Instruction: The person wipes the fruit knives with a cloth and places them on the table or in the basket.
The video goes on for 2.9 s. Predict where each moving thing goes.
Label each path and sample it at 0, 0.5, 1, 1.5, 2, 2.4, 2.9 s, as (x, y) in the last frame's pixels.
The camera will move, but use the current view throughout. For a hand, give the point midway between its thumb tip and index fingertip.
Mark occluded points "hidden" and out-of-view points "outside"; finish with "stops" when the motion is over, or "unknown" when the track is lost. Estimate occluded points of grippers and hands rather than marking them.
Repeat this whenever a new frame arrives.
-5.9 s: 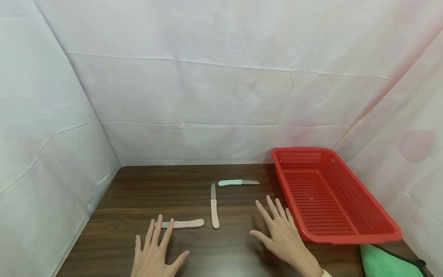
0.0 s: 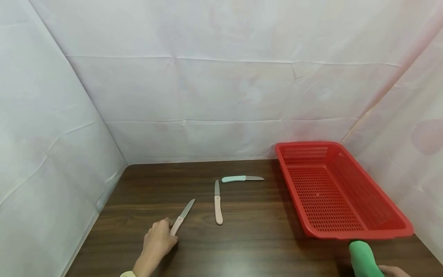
pink-handled fruit knife: (180, 220) (181, 220) (182, 215) (186, 211) (195, 211) (208, 214) (217, 213)
green cloth with black trim: hidden hidden (359, 250) (357, 247) (337, 234) (318, 222) (289, 208)
left hand: (171, 235) (171, 235) (168, 223) (172, 219) (178, 219) (188, 220) (194, 219)

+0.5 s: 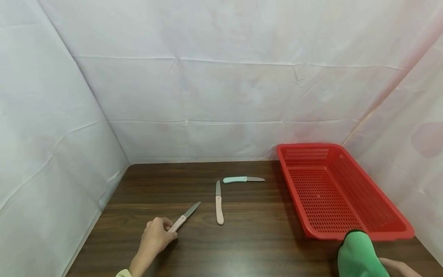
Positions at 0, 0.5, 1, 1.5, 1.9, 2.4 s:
pink-handled fruit knife: (182, 219) (184, 214) (188, 210) (196, 210) (209, 214) (218, 213)
green cloth with black trim: hidden (358, 252) (357, 248) (337, 235) (319, 223) (290, 209)
left hand: (172, 234) (169, 223) (173, 219) (180, 218) (189, 219) (196, 218)

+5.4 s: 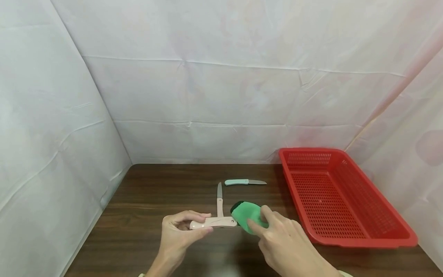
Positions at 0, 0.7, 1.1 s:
pink-handled fruit knife: (229, 222) (218, 212) (224, 216)
green cloth with black trim: (251, 216) (266, 214) (262, 211)
left hand: (206, 229) (196, 221) (201, 223)
right hand: (256, 234) (274, 220) (273, 214)

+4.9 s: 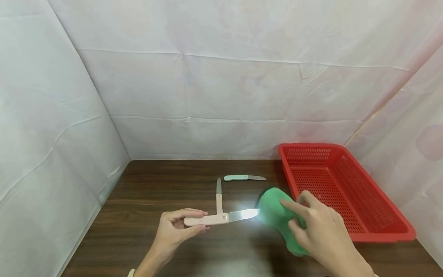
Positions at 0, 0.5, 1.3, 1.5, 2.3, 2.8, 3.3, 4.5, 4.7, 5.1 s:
green cloth with black trim: (280, 215) (255, 208) (264, 213) (266, 215) (251, 209) (252, 211) (261, 214) (249, 217) (255, 217) (266, 215)
right hand: (286, 214) (256, 221) (268, 231) (271, 228) (253, 226) (257, 232) (267, 230) (257, 238) (262, 237) (271, 230)

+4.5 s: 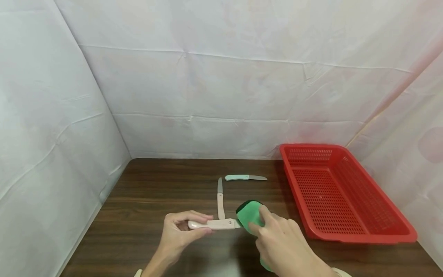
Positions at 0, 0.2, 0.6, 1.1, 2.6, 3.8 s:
pink-handled fruit knife: (228, 224) (226, 224) (222, 223) (223, 223) (221, 217) (277, 190)
green cloth with black trim: (251, 217) (257, 218) (268, 215) (270, 209) (272, 219) (272, 234)
left hand: (207, 229) (204, 230) (200, 229) (202, 229) (200, 223) (257, 197)
right hand: (259, 238) (263, 237) (273, 230) (273, 222) (275, 227) (280, 242)

